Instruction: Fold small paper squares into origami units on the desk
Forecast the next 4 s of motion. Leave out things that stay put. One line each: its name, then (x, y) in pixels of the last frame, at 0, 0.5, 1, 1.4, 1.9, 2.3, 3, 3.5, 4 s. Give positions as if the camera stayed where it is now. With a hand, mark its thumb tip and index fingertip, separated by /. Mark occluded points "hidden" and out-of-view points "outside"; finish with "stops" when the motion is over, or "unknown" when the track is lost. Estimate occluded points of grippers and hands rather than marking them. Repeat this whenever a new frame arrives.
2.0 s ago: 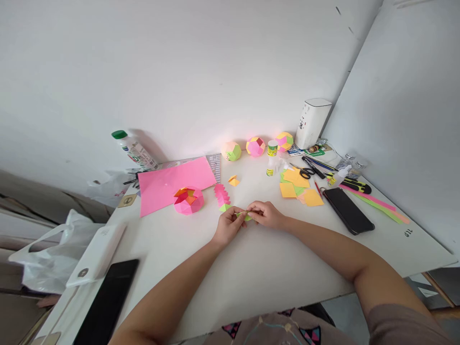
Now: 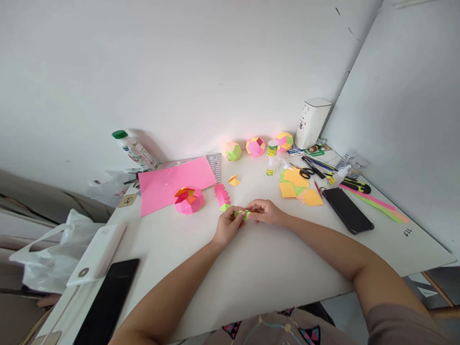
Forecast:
left hand: (246, 212)/(245, 212) (247, 213)/(238, 223) (240, 208)/(244, 220) (244, 210)/(244, 222) (246, 212)/(252, 212) (249, 217)/(254, 217) (247, 215)/(247, 220) stops
right hand: (249, 216)/(246, 211) (251, 208)/(253, 211) (251, 218)/(244, 221) (251, 217)/(244, 220) (250, 213)/(249, 216) (248, 214)/(249, 211) (249, 211)/(252, 213) (249, 212)/(252, 214) (250, 217)/(250, 217)

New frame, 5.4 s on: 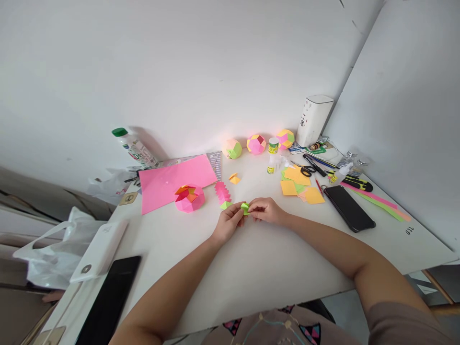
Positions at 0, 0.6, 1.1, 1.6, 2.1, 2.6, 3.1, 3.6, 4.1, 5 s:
left hand: (245, 209)/(248, 205) (248, 214)/(250, 203) (248, 217)/(251, 204) (245, 215)/(247, 204) (246, 209)/(245, 213) (243, 208)/(246, 206) (246, 212)/(248, 202) (246, 215)/(247, 200) (248, 218)/(250, 204) (245, 215)/(248, 203)
right hand: (250, 215)/(249, 214) (250, 211)/(253, 203) (253, 217)/(252, 215) (252, 215)/(249, 209) (250, 211)/(253, 216) (251, 216)/(250, 216) (250, 211)/(249, 212) (250, 215)/(250, 208) (252, 218)/(249, 215) (254, 214)/(247, 208)

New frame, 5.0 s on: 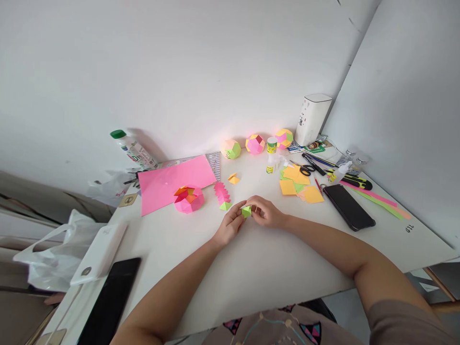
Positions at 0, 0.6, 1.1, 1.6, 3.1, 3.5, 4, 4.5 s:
green origami paper unit: (247, 211) (244, 208) (245, 204) (245, 205) (233, 183) stops
left hand: (245, 215)/(247, 203) (243, 209)/(240, 209) (246, 212)/(244, 221) (250, 219)/(255, 219) (257, 229)/(256, 230) stops
right hand: (253, 213)/(247, 208) (250, 209)/(246, 210) (252, 204)/(250, 206) (251, 203)/(250, 205) (236, 183)/(235, 180) (244, 195)/(242, 190) (275, 199)/(276, 195) (275, 199)/(276, 195)

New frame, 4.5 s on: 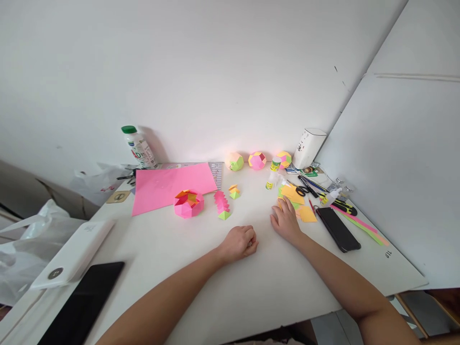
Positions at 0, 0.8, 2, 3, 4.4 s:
orange paper square: (282, 204) (282, 204) (282, 204) (283, 204) (268, 206)
left hand: (254, 241)/(252, 244) (253, 239)/(250, 241) (249, 240)/(247, 241) (250, 235)/(243, 238) (251, 226)/(243, 234)
right hand: (272, 214)/(272, 210) (272, 214)/(271, 209) (265, 232)/(268, 236) (281, 209)/(285, 200) (274, 210)/(268, 208)

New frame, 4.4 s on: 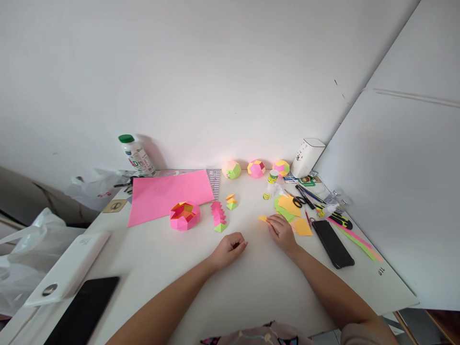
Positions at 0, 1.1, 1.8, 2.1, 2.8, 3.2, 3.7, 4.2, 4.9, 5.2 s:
orange paper square: (264, 219) (269, 227) (268, 222) (270, 222) (247, 234) (246, 236) (245, 237) (244, 239) (248, 239) (248, 245)
left hand: (246, 241)/(238, 250) (247, 243)/(239, 252) (248, 243)/(241, 254) (248, 244)/(241, 255) (241, 231)/(237, 239) (238, 229)/(235, 239) (237, 232)/(243, 241) (244, 241)/(244, 244) (245, 238)/(247, 239) (245, 245)/(246, 244)
right hand: (270, 224)/(264, 222) (273, 228)/(268, 229) (275, 228)/(270, 227) (275, 226)/(271, 227) (251, 234)/(254, 240) (250, 241)/(251, 244) (258, 239)/(252, 242) (248, 250)/(245, 248) (248, 241)/(251, 244) (248, 244)/(250, 246)

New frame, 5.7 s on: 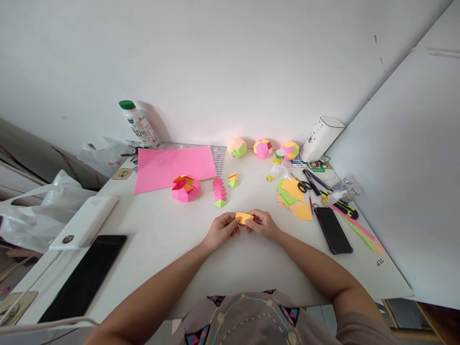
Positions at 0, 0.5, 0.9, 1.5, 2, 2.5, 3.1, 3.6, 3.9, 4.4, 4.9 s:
left hand: (241, 218)/(242, 220) (241, 218)/(242, 222) (241, 218)/(241, 218) (241, 219)/(241, 217) (241, 220)/(241, 221) (242, 221)/(242, 220) (245, 223)/(239, 229) (244, 224)/(242, 227) (245, 224)/(243, 227) (245, 226)/(244, 226) (241, 217)/(238, 222)

